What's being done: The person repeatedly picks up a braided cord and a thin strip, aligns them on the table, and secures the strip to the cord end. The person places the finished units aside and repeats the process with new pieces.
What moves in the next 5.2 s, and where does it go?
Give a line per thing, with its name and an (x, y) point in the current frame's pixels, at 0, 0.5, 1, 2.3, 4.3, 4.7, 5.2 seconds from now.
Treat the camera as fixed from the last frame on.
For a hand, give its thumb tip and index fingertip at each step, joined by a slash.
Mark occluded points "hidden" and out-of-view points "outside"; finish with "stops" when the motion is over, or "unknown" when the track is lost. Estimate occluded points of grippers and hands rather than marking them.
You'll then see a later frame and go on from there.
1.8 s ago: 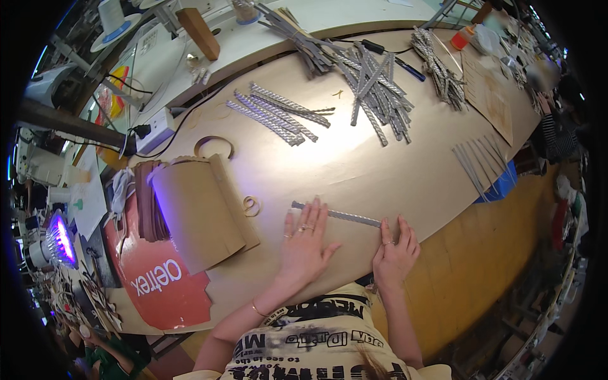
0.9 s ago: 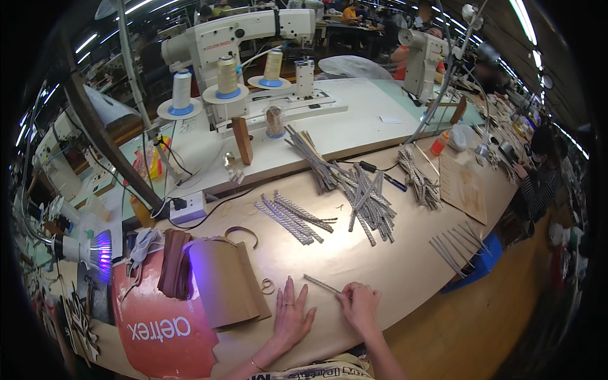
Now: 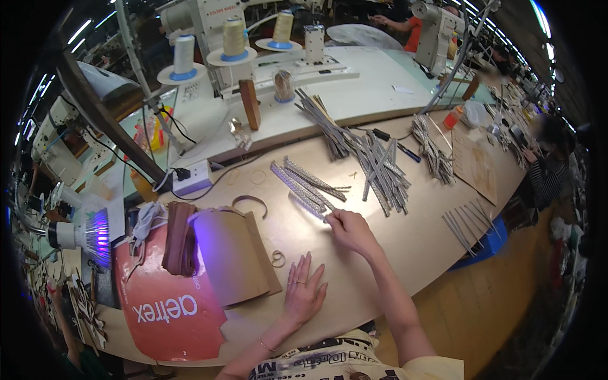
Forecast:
silver braided cord: (310, 206) (351, 269) (352, 276) (345, 276) (345, 276) (326, 268) (330, 270)
thin grey strip: hidden hidden (453, 229) (452, 223) (347, 303) (322, 268) (321, 267)
left hand: (326, 285)/(322, 266) (345, 297)/(344, 268) (340, 300)/(338, 271) (403, 342)/(416, 320) (328, 296)/(332, 290) (317, 287)/(308, 269) (322, 288)/(312, 269)
right hand: (330, 218)/(332, 221) (378, 278)/(377, 278) (437, 237)/(439, 235) (451, 227)/(457, 229) (338, 302)/(341, 297) (326, 269)/(330, 273) (325, 265)/(329, 273)

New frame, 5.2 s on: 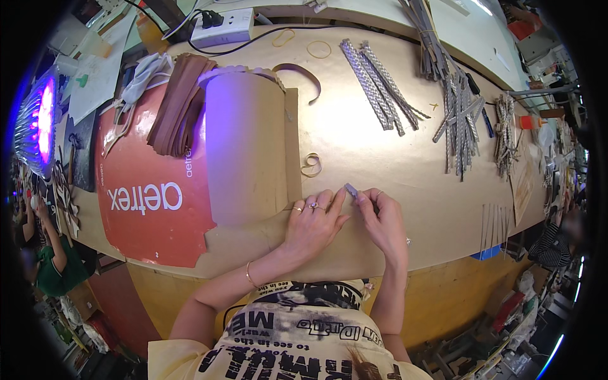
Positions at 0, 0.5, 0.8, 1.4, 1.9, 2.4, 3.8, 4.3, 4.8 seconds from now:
silver braided cord: (361, 199) (361, 200) (362, 200) (370, 215) stops
thin grey strip: (355, 194) (355, 194) (356, 195) (365, 209) (369, 213) (371, 216) stops
left hand: (343, 217)/(342, 191) (344, 217)/(342, 188) (344, 215)/(345, 185) (340, 216)/(341, 185) (340, 214)/(341, 183) (347, 232)/(359, 201) (348, 237)/(368, 217) stops
right hand: (361, 194)/(359, 203) (360, 193)/(359, 202) (359, 193)/(359, 200) (372, 210)/(372, 222) (370, 209)/(371, 220) (368, 209)/(369, 219) (381, 222)/(380, 233) stops

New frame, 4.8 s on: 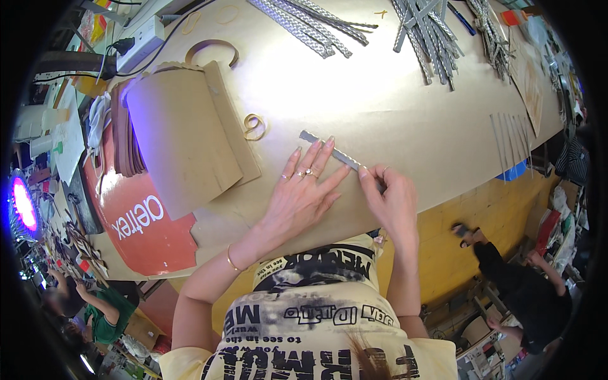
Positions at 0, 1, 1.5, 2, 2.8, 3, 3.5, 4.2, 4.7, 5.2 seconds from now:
right hand: (365, 170)/(369, 181) (363, 167)/(370, 183) (377, 177)/(378, 191) (376, 174)/(380, 189) (390, 184)/(390, 191) (390, 185)/(390, 191) (389, 183)/(389, 190) (397, 188)/(396, 192) (396, 185)/(397, 190) (401, 188)/(400, 193)

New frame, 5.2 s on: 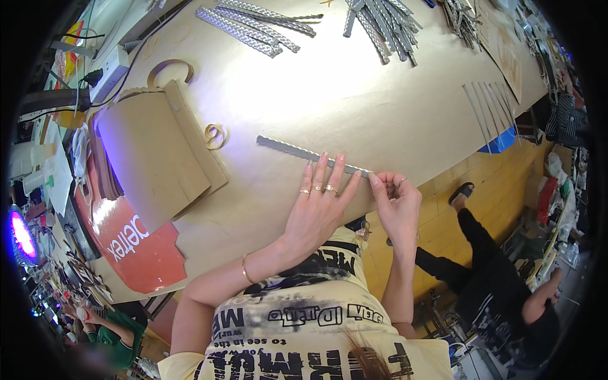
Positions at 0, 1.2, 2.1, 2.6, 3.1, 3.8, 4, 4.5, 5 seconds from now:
silver braided cord: (315, 154) (318, 151) (311, 143) (327, 149) (319, 151) (326, 159) (331, 159) (329, 159) (325, 142)
thin grey strip: (314, 157) (317, 154) (310, 144) (326, 150) (318, 153) (326, 160) (332, 161) (329, 161) (324, 143)
left hand: (333, 203)/(356, 171) (338, 200)/(351, 168) (293, 146)/(251, 110) (297, 160)/(295, 136) (283, 163)/(277, 146) (294, 182)/(287, 146) (291, 188)/(289, 149) (288, 194)/(289, 162) (278, 188)/(273, 163)
right hand: (375, 175)/(375, 180) (340, 199)/(356, 169) (352, 166)/(361, 146) (345, 168)/(351, 146) (352, 178)/(355, 156) (304, 183)/(308, 149) (297, 188)/(300, 153) (300, 188)/(301, 157) (342, 168)/(347, 154)

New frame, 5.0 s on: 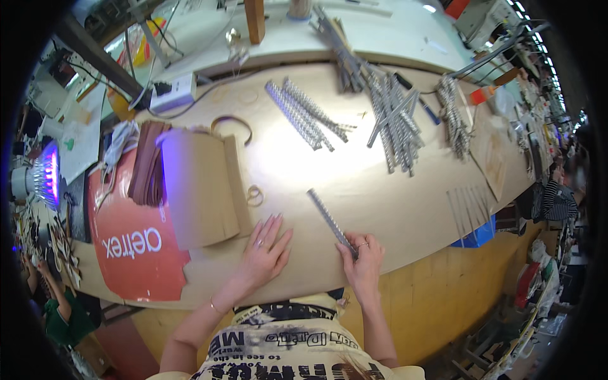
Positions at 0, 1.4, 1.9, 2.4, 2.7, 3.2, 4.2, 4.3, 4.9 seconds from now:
silver braided cord: hidden (308, 161) (326, 219) (332, 224) (330, 221) (330, 221) (332, 228) (330, 227) (323, 224)
thin grey strip: hidden hidden hidden (449, 203) (450, 204) (450, 201) (350, 244) (345, 242) (341, 222)
left hand: (287, 250)/(290, 230) (341, 301)/(350, 280) (312, 239)/(314, 209) (308, 244)/(314, 213) (309, 244)/(314, 213) (312, 243)/(315, 213) (314, 249)/(319, 221) (313, 250)/(319, 222) (337, 267)/(341, 235)
right hand: (341, 246)/(346, 236) (338, 173)/(331, 179) (338, 224)/(341, 222) (453, 207)/(458, 207) (449, 201)/(455, 202) (448, 194)/(449, 194) (367, 241)/(364, 230) (354, 239)/(350, 228) (343, 226)/(339, 216)

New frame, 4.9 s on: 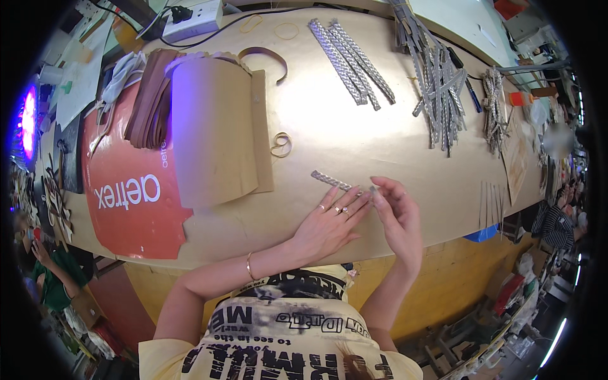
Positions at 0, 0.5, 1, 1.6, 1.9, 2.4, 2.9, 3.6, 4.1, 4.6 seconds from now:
thin grey strip: (373, 191) (364, 180) (336, 176) (333, 174) (332, 175) (332, 174) (349, 182) stops
left hand: (355, 237)/(366, 203) (326, 220)/(333, 184) (327, 217)/(328, 183) (326, 213)/(324, 177) unknown
right hand: (376, 195)/(372, 184) (364, 183)/(362, 179) (341, 179)/(342, 171) (336, 173)/(339, 174) (334, 174)/(337, 175) (334, 173)/(339, 174) (356, 186)/(362, 194) (354, 185)/(360, 195) stops

